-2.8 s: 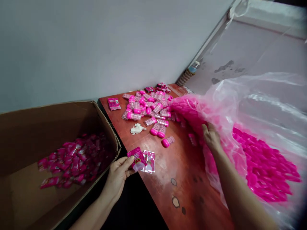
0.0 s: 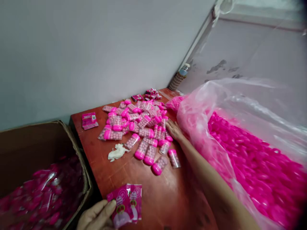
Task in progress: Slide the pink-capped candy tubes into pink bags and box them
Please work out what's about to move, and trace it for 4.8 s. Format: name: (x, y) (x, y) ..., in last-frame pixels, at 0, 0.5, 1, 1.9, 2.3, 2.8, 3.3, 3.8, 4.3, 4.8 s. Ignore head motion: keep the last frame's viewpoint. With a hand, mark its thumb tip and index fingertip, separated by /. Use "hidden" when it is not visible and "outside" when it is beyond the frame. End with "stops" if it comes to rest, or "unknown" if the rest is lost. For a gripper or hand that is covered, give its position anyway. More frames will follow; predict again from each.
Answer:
pink-capped candy tube: (160, 165) (160, 165) (160, 165) (160, 176) (159, 185) (145, 196) (142, 194) (140, 195) (139, 186) (118, 179)
right hand: (166, 123)/(163, 119) (173, 164)/(174, 149) outside (161, 222)/(155, 209) outside outside outside outside outside outside

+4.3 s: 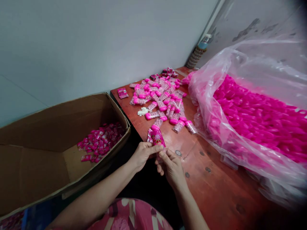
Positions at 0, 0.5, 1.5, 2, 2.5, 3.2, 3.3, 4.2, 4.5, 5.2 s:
pink printed sleeve bag: (157, 138) (142, 134) hidden hidden hidden hidden hidden hidden hidden hidden
pink-capped candy tube: (158, 142) (142, 135) hidden hidden hidden hidden hidden hidden hidden hidden
pink printed sleeve bag: (156, 139) (156, 139) (160, 140) (157, 146) (149, 137) (151, 135) (151, 136) (158, 135) (158, 136) (155, 137)
pink-capped candy tube: (179, 126) (179, 126) (179, 126) (179, 126) (181, 125) (158, 150) (157, 150) (159, 147) (160, 146) (156, 143)
left hand: (161, 146)/(161, 153) (144, 139)/(146, 142) (157, 144)/(162, 139) (158, 144)/(158, 148) (149, 134)/(149, 137) (150, 133)/(150, 135) (151, 133)/(151, 135) (161, 143)/(160, 147) (161, 142)/(161, 146) (160, 145)/(159, 151)
right hand: (160, 152)/(159, 155) (159, 150)/(161, 148) (164, 141)/(167, 136) (166, 139)/(166, 138) (179, 127)/(184, 129) (159, 152)/(158, 157) (159, 152)/(157, 157) (158, 152)/(158, 156) (159, 152)/(158, 156) (158, 151)/(155, 157)

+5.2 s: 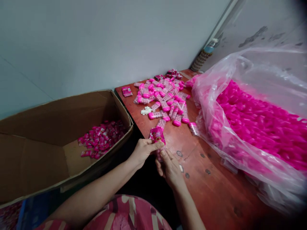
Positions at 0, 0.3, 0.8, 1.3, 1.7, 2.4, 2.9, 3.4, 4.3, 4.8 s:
pink printed sleeve bag: (158, 136) (157, 136) (154, 137) (153, 140) (113, 120) hidden hidden hidden hidden hidden
pink-capped candy tube: (159, 142) (158, 142) (155, 141) (154, 143) (114, 120) hidden hidden hidden hidden hidden
pink-capped candy tube: (194, 128) (194, 128) (194, 128) (194, 128) (194, 128) (194, 128) (194, 128) (194, 128) (167, 149) (162, 148)
left hand: (163, 144)/(161, 150) (161, 144)/(160, 148) (158, 145)/(157, 150) (158, 148)/(156, 154) (125, 127)/(130, 125) (150, 118)/(150, 111) (155, 138)/(159, 134) (159, 142)/(161, 145) (154, 133)/(154, 134) (156, 134)/(155, 138)
right hand: (161, 150)/(157, 155) (157, 151)/(156, 156) (156, 152)/(154, 157) (158, 155)/(158, 151) (163, 150)/(162, 154) (162, 151)/(161, 156) (168, 145)/(167, 148) (164, 138)/(164, 135) (170, 151)/(167, 154) (165, 149)/(161, 150)

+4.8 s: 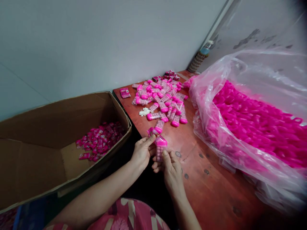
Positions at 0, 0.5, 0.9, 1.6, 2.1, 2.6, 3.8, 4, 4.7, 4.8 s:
pink printed sleeve bag: (154, 134) (157, 135) (160, 137) (116, 121) hidden hidden hidden hidden hidden hidden
pink-capped candy tube: (161, 149) (161, 148) (161, 144) (117, 121) hidden hidden hidden hidden hidden hidden
pink printed sleeve bag: hidden hidden hidden (155, 139) (155, 139) (155, 141) (149, 135) (150, 135) (154, 135) (155, 137)
pink-capped candy tube: (160, 126) (160, 126) (160, 126) (160, 126) (160, 126) (160, 126) (160, 149) (160, 150) (158, 148) (158, 148)
left hand: (154, 135)/(154, 139) (161, 139)/(160, 145) (165, 144)/(164, 152) (135, 129)/(138, 126) (157, 141)/(158, 137) (155, 141)/(157, 142) (149, 132)/(149, 133) (150, 133)/(150, 134) (159, 141)/(157, 147) (160, 142)/(159, 147)
right hand: (164, 150)/(160, 151) (162, 151)/(160, 150) (164, 151)/(163, 149) (162, 150)/(162, 150) (165, 149)/(164, 151) (160, 140)/(160, 137) (159, 151)/(157, 155) (160, 152)/(157, 156) (157, 151)/(155, 154) (158, 151)/(154, 154)

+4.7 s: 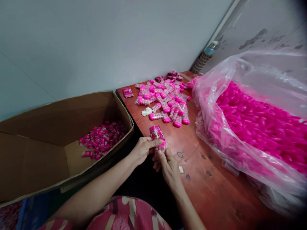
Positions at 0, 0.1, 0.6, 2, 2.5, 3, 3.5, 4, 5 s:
pink printed sleeve bag: hidden hidden hidden (164, 139) (159, 140) (153, 135) (151, 133) (151, 134) (159, 134)
pink-capped candy tube: (186, 117) (186, 117) (186, 117) (186, 117) (185, 117) (178, 132) (164, 145) (161, 146) (161, 145)
left hand: (162, 140)/(160, 146) (163, 142)/(161, 147) (163, 144)/(162, 150) (163, 145)/(162, 133) (161, 141)/(160, 145) (153, 134)/(153, 135) (150, 132)/(150, 132) (152, 132)/(154, 134) (162, 140)/(160, 148)
right hand: (160, 151)/(157, 153) (161, 151)/(157, 154) (163, 152)/(158, 153) (168, 140)/(170, 135) (181, 119)/(180, 121) (179, 133)/(181, 130) (163, 146)/(161, 152) (159, 147)/(157, 153) (160, 148)/(157, 152)

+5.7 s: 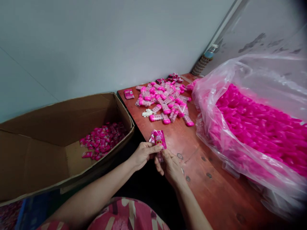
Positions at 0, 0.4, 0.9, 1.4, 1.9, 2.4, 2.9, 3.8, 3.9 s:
pink printed sleeve bag: hidden hidden (158, 139) (164, 141) (157, 142) (150, 135) stops
pink-capped candy tube: (189, 120) (189, 120) (189, 120) (189, 120) (187, 119) (182, 127) (175, 135) (155, 146) (153, 144)
left hand: (161, 146)/(162, 154) (158, 145)/(159, 150) (159, 141)/(159, 133) (162, 143)/(163, 134) (159, 140)/(157, 143) (148, 132)/(148, 132) (146, 131)/(146, 132) (146, 131)/(147, 133) (146, 131)/(148, 134)
right hand: (163, 151)/(158, 156) (161, 150)/(162, 146) (166, 148)/(165, 150) (168, 140)/(171, 135) (186, 120)/(181, 116) (188, 129)/(185, 128) (177, 138)/(176, 133) (152, 148)/(154, 151) (151, 148)/(152, 151)

